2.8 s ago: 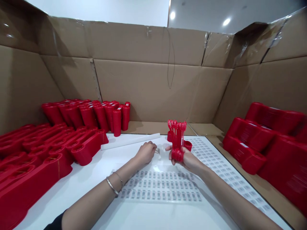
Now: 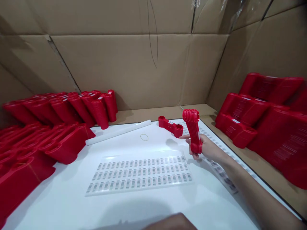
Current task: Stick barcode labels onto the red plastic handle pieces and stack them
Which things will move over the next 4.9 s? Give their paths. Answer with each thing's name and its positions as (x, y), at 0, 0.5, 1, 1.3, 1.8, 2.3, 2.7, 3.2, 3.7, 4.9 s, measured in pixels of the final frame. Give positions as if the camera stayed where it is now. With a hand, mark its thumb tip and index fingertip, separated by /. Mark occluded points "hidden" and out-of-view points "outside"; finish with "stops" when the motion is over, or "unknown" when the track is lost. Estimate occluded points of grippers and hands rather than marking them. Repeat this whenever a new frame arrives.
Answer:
bunch of red plastic handles: (193, 131) (201, 128) (189, 136) (183, 141) (189, 137) (189, 136) (191, 137) (202, 127) (200, 127) (208, 122)
narrow barcode label sheet: (140, 173) (140, 173) (140, 173) (142, 169) (141, 169) (140, 163) (138, 159) (152, 163) (150, 154) (159, 151)
right hand: (190, 146)/(182, 139) (189, 139)/(183, 137) unknown

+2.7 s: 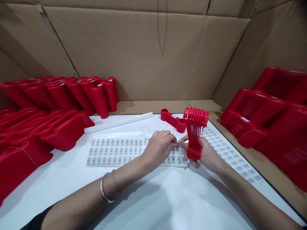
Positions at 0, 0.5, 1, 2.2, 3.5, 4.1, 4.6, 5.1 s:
bunch of red plastic handles: (195, 133) (207, 123) (205, 123) (215, 118) hidden (223, 116) (224, 118) (229, 117)
narrow barcode label sheet: (137, 153) (153, 157) (150, 147) (160, 145) (165, 134) (164, 133) (162, 138) (166, 134)
left hand: (176, 143)/(175, 146) (166, 146)/(163, 134) (168, 138)/(169, 130) (159, 140)/(155, 133) (149, 132)/(144, 131) (148, 131)/(144, 129) (150, 134)/(145, 136) (137, 131)/(135, 129)
right hand: (180, 143)/(179, 144) (193, 134)/(193, 134) (191, 135)/(191, 136) (201, 133)/(201, 131) unknown

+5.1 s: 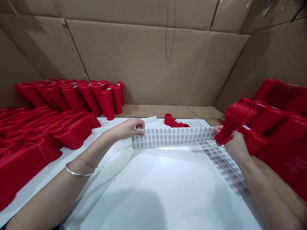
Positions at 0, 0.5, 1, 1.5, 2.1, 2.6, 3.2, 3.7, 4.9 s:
bunch of red plastic handles: (232, 123) (237, 124) (235, 125) (234, 124) (233, 126) (188, 135) (170, 140) (174, 140) (171, 140)
narrow barcode label sheet: (173, 137) (176, 131) (173, 133) (174, 132) (173, 132) (138, 157) (119, 151) (123, 150) (129, 148)
left hand: (144, 133)/(141, 131) (141, 125)/(137, 126) (145, 129)/(141, 130) (144, 128)/(139, 128) (142, 128)/(136, 131) (137, 144)/(137, 134) (151, 153)/(161, 149) (162, 146)/(161, 149) (159, 132)/(161, 122)
right hand: (212, 131)/(214, 129) (216, 128)/(217, 129) (213, 131)/(215, 131) (213, 130)/(214, 131) (213, 130)/(213, 131) (180, 147)/(181, 149) (172, 156)/(168, 153) (180, 155)/(174, 151) (187, 154)/(175, 148)

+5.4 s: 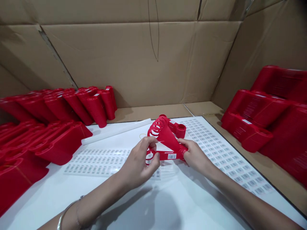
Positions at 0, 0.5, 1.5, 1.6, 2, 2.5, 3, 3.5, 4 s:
bunch of red plastic handles: (166, 143) (162, 161) (163, 164) (163, 164) (162, 165) (162, 165) (162, 165) (161, 161) (160, 166)
small barcode label: hidden (158, 144) (167, 153) (167, 153) (166, 153) (165, 154) (165, 152) (164, 154) (162, 166)
left hand: (154, 154)/(157, 148) (156, 145)/(156, 148) (166, 149)/(164, 155) (166, 149)/(164, 155) (165, 149)/(164, 155) (160, 147)/(150, 138) (149, 138)/(148, 130) (146, 142)/(148, 140) (150, 156)/(157, 150)
right hand: (183, 156)/(171, 150) (183, 164)/(175, 165) (183, 165)/(173, 165) (183, 165)/(173, 166) (182, 166)/(172, 166) (180, 169)/(170, 168) (181, 168)/(171, 169) (179, 164)/(166, 161) (181, 165)/(170, 164)

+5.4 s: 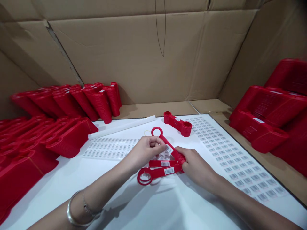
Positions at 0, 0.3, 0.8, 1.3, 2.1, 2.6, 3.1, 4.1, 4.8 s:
bunch of red plastic handles: (165, 164) (164, 165) (164, 165) (165, 170) (167, 157) (166, 159) (166, 159) (166, 156) (167, 160)
small barcode label: (165, 164) (164, 165) (164, 166) (163, 170) hidden hidden hidden hidden hidden
small barcode label: (169, 149) (170, 150) (169, 150) (167, 151) (169, 151) (168, 159) (168, 159) (167, 157) (167, 161)
small barcode label: hidden hidden hidden hidden hidden hidden hidden (148, 129) (170, 146)
left hand: (168, 146)/(165, 151) (170, 147)/(167, 152) (168, 147)/(166, 154) (171, 150)/(163, 132) (151, 138)/(156, 139) (157, 149)/(159, 143) (156, 146)/(160, 146) (149, 127)/(147, 131) (167, 142)/(167, 148)
right hand: (183, 163)/(175, 164) (184, 165)/(175, 164) (184, 165)/(175, 165) (184, 168)/(173, 166) (187, 160)/(175, 156) (186, 162)/(177, 160) (186, 162)/(177, 160) (186, 160)/(177, 158) (185, 161)/(175, 157)

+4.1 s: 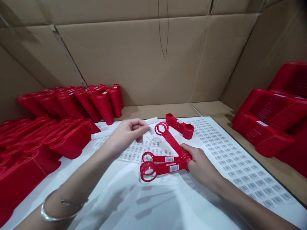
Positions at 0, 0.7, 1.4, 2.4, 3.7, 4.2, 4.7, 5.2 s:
bunch of red plastic handles: (168, 158) (169, 162) (168, 167) (167, 168) (166, 163) (166, 164) (166, 166) (165, 169)
small barcode label: (169, 159) (169, 164) (168, 168) (165, 172) hidden hidden hidden hidden
small barcode label: (151, 130) (173, 148) (172, 148) (169, 149) (167, 160) (167, 160) (165, 163) (164, 165)
left hand: (152, 128)/(149, 133) (170, 144)/(170, 150) (172, 144)/(169, 150) (168, 145)/(164, 140) (155, 148)/(162, 142) (156, 148)/(160, 145) (168, 146)/(166, 151) (170, 148)/(167, 153)
right hand: (189, 163)/(179, 161) (188, 164)/(177, 159) (186, 166)/(181, 165) (185, 171)/(177, 168) (186, 166)/(175, 161) (186, 166)/(176, 162) (185, 167)/(176, 164) (186, 170)/(173, 166)

